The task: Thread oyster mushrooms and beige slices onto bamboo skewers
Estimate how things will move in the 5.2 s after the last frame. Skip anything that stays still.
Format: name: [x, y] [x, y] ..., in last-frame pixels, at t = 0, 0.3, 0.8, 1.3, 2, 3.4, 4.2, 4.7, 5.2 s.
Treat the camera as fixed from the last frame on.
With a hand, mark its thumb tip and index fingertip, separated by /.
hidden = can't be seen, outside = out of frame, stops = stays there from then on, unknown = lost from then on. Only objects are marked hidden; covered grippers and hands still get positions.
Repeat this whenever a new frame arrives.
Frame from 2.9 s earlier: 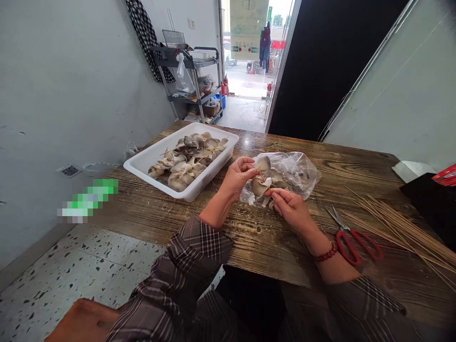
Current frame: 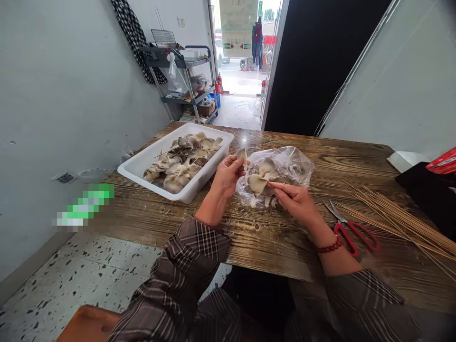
small oyster mushroom piece: [241, 156] [244, 156] [249, 155] [248, 156] [247, 157] [250, 170] [253, 168] [253, 173] [254, 173]
left hand: [247, 157]/[242, 160] [248, 158]/[246, 158] [253, 162]/[247, 156] [253, 165]/[246, 154] [251, 163]/[245, 156] [251, 163]/[248, 163] [253, 164]/[249, 166] [256, 170]/[251, 172] [259, 169]/[257, 171]

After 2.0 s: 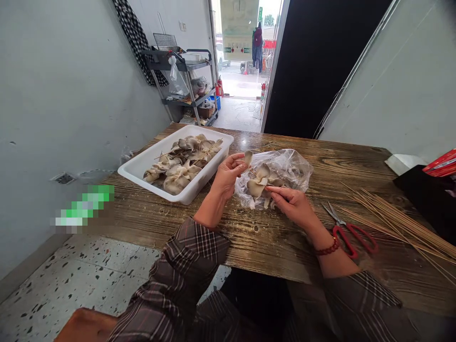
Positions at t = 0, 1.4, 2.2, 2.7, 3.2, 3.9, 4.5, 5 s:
bamboo skewer with oyster mushrooms: [257, 186] [259, 185] [259, 183] [258, 184] [258, 183] [280, 167] [279, 166] [262, 183]
gray-beige oyster mushroom piece: [263, 171] [265, 169] [266, 168] [265, 169] [266, 168] [292, 156] [291, 156] [271, 167]
small oyster mushroom piece: [247, 159] [250, 171] [253, 170] [252, 174] [253, 175] [274, 157] [273, 156] [253, 174]
round gray oyster mushroom piece: hidden hidden hidden hidden hidden hidden [264, 183] [244, 160]
left hand: [250, 165]/[245, 158] [251, 165]/[248, 165] [253, 165]/[248, 167] [256, 172]/[251, 173] [259, 171]/[257, 173] [253, 164]/[253, 164] [266, 187]/[264, 186] [246, 159]/[240, 160]
right hand: [272, 195]/[264, 189] [273, 194]/[265, 187] [273, 192]/[265, 186] [272, 193]/[264, 189] [271, 193]/[265, 192] [292, 180]/[285, 174] [292, 178]/[284, 174] [277, 191]/[268, 187]

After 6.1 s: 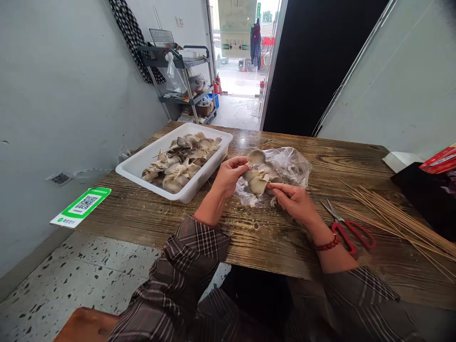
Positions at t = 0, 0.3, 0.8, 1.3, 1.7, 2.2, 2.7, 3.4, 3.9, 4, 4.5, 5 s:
bamboo skewer with oyster mushrooms: [259, 182] [257, 183] [259, 183] [259, 182] [259, 182] [259, 182] [258, 182] [257, 180] [256, 178] [257, 179] [261, 180] [278, 170]
round gray oyster mushroom piece: [256, 158] [251, 155] [255, 157] [254, 158] [256, 160] [255, 160] [259, 162] [262, 163] [260, 161] [260, 163] [268, 167] [289, 156]
left hand: [252, 166]/[249, 162] [249, 164]/[245, 163] [249, 165]/[247, 164] [251, 165]/[248, 166] [252, 166]/[248, 166] [252, 169]/[250, 170] [253, 172]/[252, 173] [259, 166]/[256, 169] [257, 164]/[255, 167] [259, 165]/[256, 168] [264, 169]/[262, 173] [252, 162]/[253, 163]
right hand: [273, 191]/[265, 186] [272, 192]/[264, 188] [273, 191]/[265, 187] [272, 191]/[265, 187] [273, 192]/[265, 187] [272, 193]/[265, 188] [270, 191]/[264, 188] [270, 191]/[262, 186] [269, 192]/[262, 185] [269, 191]/[262, 185] [270, 189]/[263, 187] [288, 180]/[282, 176]

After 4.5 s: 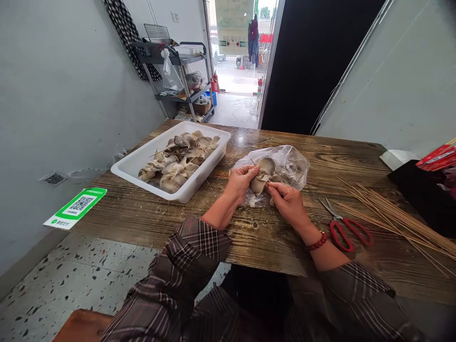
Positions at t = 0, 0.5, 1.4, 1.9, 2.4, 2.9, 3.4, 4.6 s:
bamboo skewer with oyster mushrooms: [260, 180] [277, 169] [285, 163] [272, 172] [262, 178] [261, 181] stops
round gray oyster mushroom piece: [266, 166] [288, 155] [299, 152] [282, 155] [269, 164] [267, 166] stops
small beige oyster mushroom piece: hidden hidden [264, 179] [246, 166] [247, 162] [244, 162] [244, 161] [247, 168]
left hand: [263, 168]/[261, 172] [251, 161]/[252, 162] [264, 182]/[264, 181] [247, 161]/[240, 162] [249, 163]/[244, 158] [245, 161]/[242, 156] [246, 161]/[240, 156] [252, 169]/[249, 160]
right hand: [269, 188]/[262, 186] [287, 179]/[281, 175] [295, 174]/[288, 171] [283, 181]/[276, 178] [274, 188]/[267, 186] [273, 190]/[266, 188] stops

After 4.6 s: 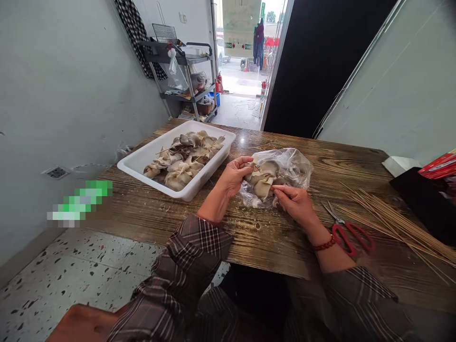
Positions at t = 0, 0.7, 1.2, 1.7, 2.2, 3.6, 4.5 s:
bamboo skewer with oyster mushrooms: [263, 182] [263, 183] [264, 184] [261, 182] [289, 163] [279, 169] [268, 177]
round gray oyster mushroom piece: [269, 168] [269, 169] [270, 169] [268, 168] [300, 154] [290, 157] [276, 164]
small beige oyster mushroom piece: [252, 168] [252, 170] [255, 171] [254, 170] [281, 150] [270, 155] [256, 166]
left hand: [256, 169]/[253, 161] [257, 165]/[253, 168] [260, 170]/[256, 172] [259, 166]/[255, 166] [259, 169]/[258, 168] [255, 169]/[251, 160] [249, 159]/[245, 158]
right hand: [274, 191]/[268, 189] [274, 192]/[268, 190] [275, 191]/[269, 191] [272, 194]/[267, 190] [296, 178]/[291, 173] [289, 182]/[283, 177] [280, 189]/[274, 185]

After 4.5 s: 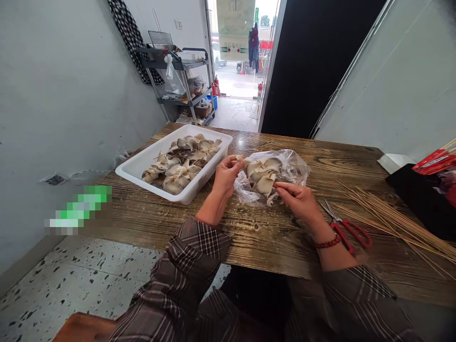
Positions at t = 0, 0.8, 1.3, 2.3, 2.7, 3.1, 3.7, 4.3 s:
round gray oyster mushroom piece: [272, 165] [268, 168] stops
fan-shaped beige oyster mushroom piece: [241, 163] [248, 163] [247, 156] [253, 157] stops

